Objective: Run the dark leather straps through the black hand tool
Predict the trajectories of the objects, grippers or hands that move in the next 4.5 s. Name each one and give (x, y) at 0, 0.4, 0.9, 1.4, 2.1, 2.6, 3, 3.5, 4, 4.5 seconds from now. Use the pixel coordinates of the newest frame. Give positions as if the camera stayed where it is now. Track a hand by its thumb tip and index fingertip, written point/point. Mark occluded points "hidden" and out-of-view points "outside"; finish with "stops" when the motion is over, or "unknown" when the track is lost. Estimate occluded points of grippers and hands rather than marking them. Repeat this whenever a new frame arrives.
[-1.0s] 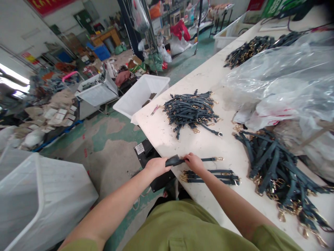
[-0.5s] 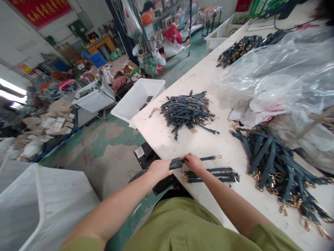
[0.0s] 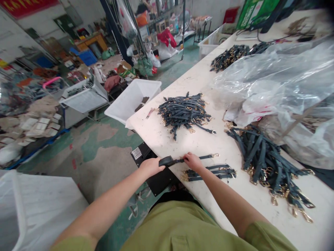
black hand tool: (165, 161) (163, 164) (165, 161) (162, 157) (161, 153) (160, 163) (161, 166) (163, 163) (175, 153) (167, 158)
dark leather strap with gold clasps: hidden hidden hidden hidden (188, 121) (196, 151) (195, 152) (192, 149) (195, 148) (193, 149)
left hand: (165, 168)/(161, 165) (165, 170)/(162, 165) (163, 166)/(161, 162) (160, 161)/(160, 160) (160, 159)/(156, 156) (159, 170)/(155, 167) (160, 174)/(156, 169) (164, 169)/(159, 167) (175, 159)/(168, 157) (169, 163)/(164, 160)
right hand: (185, 160)/(184, 159) (185, 160)/(184, 159) (182, 161)/(182, 158) (185, 163)/(183, 160) (184, 122)/(184, 122) (191, 153)/(189, 153) (178, 155)/(176, 153) (178, 155)/(178, 153) (183, 153)/(181, 152) (182, 153)/(181, 152)

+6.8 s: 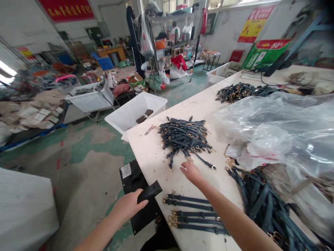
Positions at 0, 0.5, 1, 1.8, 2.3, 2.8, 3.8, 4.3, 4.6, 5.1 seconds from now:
black hand tool: (150, 192) (142, 193) (143, 203) (167, 183) (167, 185) (168, 184) (153, 196) (162, 191) (167, 189) (165, 186)
dark leather strap with gold clasps: hidden (180, 145) (184, 181) (194, 182) (194, 182) (194, 181) (191, 186) (193, 186) stops
left hand: (145, 201)/(143, 193) (138, 204)/(137, 195) (138, 215)/(136, 207) (165, 193)/(160, 186) (167, 193)/(162, 185) (164, 193)/(160, 185) (149, 206)/(145, 199) (164, 199)/(159, 192) (168, 198)/(162, 191) (162, 195)/(159, 188)
right hand: (182, 169)/(182, 167) (179, 152)/(175, 148) (193, 188)/(183, 181) (178, 182)/(176, 181) (179, 180)/(177, 178) (179, 181)/(177, 179) (174, 189)/(174, 184) (179, 187)/(178, 185) (180, 187)/(178, 185) (181, 189)/(180, 187)

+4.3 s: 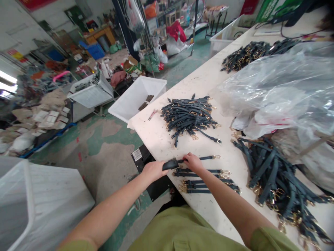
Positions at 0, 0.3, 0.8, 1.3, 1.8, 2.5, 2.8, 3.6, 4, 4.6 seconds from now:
black hand tool: (170, 165) (173, 163) (172, 161) (159, 160) (155, 167) (164, 163) (169, 157) (164, 160) (162, 164) (159, 169)
dark leather strap with gold clasps: (199, 159) (199, 158) (200, 159) (198, 170) (198, 170) (198, 170) (198, 170) (198, 170) (198, 170) hidden
dark leather strap with gold clasps: hidden hidden hidden (196, 116) (202, 137) (190, 150) (191, 149) (190, 149) (189, 151) (192, 156)
left hand: (171, 171)/(167, 166) (175, 169)/(169, 165) (170, 167)/(166, 163) (156, 167)/(155, 161) (152, 175)/(151, 168) (165, 170)/(161, 165) (172, 162)/(167, 159) (163, 166)/(160, 161) (160, 170)/(157, 165) (158, 177)/(154, 172)
right hand: (185, 161)/(184, 160) (186, 161)/(185, 160) (187, 163)/(186, 162) (194, 119)/(197, 120) (194, 147)/(195, 148) (183, 154)/(181, 153) (183, 153)/(183, 152) (184, 153)/(183, 152) (183, 153)/(183, 153) (176, 161)/(174, 158)

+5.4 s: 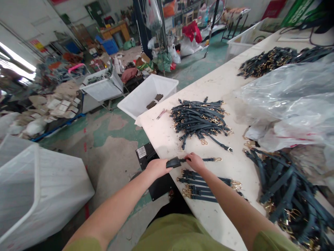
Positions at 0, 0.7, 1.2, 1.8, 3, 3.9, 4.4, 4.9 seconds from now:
black hand tool: (173, 162) (179, 160) (169, 161) (164, 164) (182, 162) (164, 169) (165, 174) (172, 171)
dark leather strap with gold clasps: (200, 160) (203, 159) (209, 180) (209, 180) (209, 180) (209, 180) hidden hidden
dark leather strap with gold clasps: hidden hidden hidden (203, 151) (208, 160) (200, 159) (203, 171) (203, 168)
left hand: (170, 170)/(165, 166) (176, 166)/(171, 161) (165, 168)/(162, 162) (162, 172)/(159, 166) (184, 168)/(178, 163) (162, 177)/(159, 172) (163, 182)/(160, 176) (170, 180)/(166, 173)
right hand: (187, 159)/(186, 159) (188, 159)/(187, 158) (203, 163)/(202, 163) (193, 152)/(193, 150) (194, 161)/(191, 158) (212, 160)/(202, 158) (199, 171)/(197, 165) (190, 167)/(189, 165)

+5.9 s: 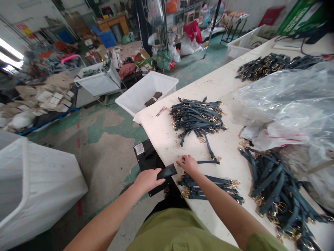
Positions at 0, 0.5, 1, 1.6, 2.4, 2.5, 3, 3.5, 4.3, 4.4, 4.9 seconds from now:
black hand tool: (166, 172) (178, 164) (187, 162) (182, 163) (174, 156) (172, 156) (169, 164) (187, 155) (176, 154) (177, 159) (186, 159)
dark leather strap with gold clasps: (199, 162) (203, 160) (207, 161) (205, 160) (208, 171) (208, 171) (208, 171) hidden hidden hidden hidden
dark leather strap with gold buckle: (209, 147) (209, 147) (209, 147) (209, 147) (209, 145) (211, 144) (203, 156) (207, 157) (203, 156) (204, 158) (206, 160)
left hand: (164, 181)/(160, 174) (176, 172)/(172, 165) (186, 168)/(179, 163) (181, 170)/(175, 165) (172, 163)/(168, 155) (170, 163)/(167, 156) (167, 172)/(163, 166) (187, 161)/(181, 156) (176, 161)/(172, 156) (175, 165)/(171, 160) (186, 165)/(181, 160)
right hand: (180, 162)/(184, 159) (192, 162)/(191, 161) (193, 162)/(192, 161) (194, 162)/(192, 161) (205, 135)/(206, 131) (206, 134)/(205, 131) (193, 156)/(191, 153) (197, 156)/(195, 154) (196, 157)/(196, 156) (196, 159)/(196, 158) (197, 161)/(195, 158)

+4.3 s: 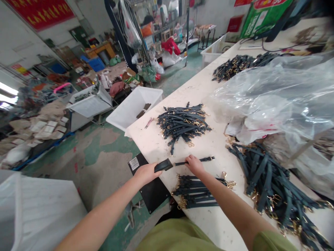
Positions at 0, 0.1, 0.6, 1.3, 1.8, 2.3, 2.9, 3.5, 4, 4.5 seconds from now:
black hand tool: (163, 166) (164, 171) (173, 170) (162, 168) (154, 168) (155, 177) (177, 162) (170, 166) (178, 162) (170, 168)
dark leather strap with gold buckle: (194, 162) (195, 164) (197, 165) (199, 176) stops
dark leather strap with gold clasps: hidden hidden hidden hidden (187, 119) (192, 159) (201, 156) (199, 157) (201, 157) (199, 158)
left hand: (162, 174)/(160, 169) (162, 178)/(159, 172) (174, 175)/(169, 171) (160, 175)/(158, 169) (151, 175)/(150, 168) (152, 186)/(151, 180) (175, 170)/(172, 165) (171, 172)/(168, 168) (178, 168)/(174, 163) (169, 174)/(166, 171)
right hand: (186, 164)/(186, 163) (186, 166)/(186, 165) (188, 168)/(186, 166) (190, 170)/(190, 170) (183, 125)/(182, 124) (193, 158)/(194, 159) (187, 162)/(186, 161) stops

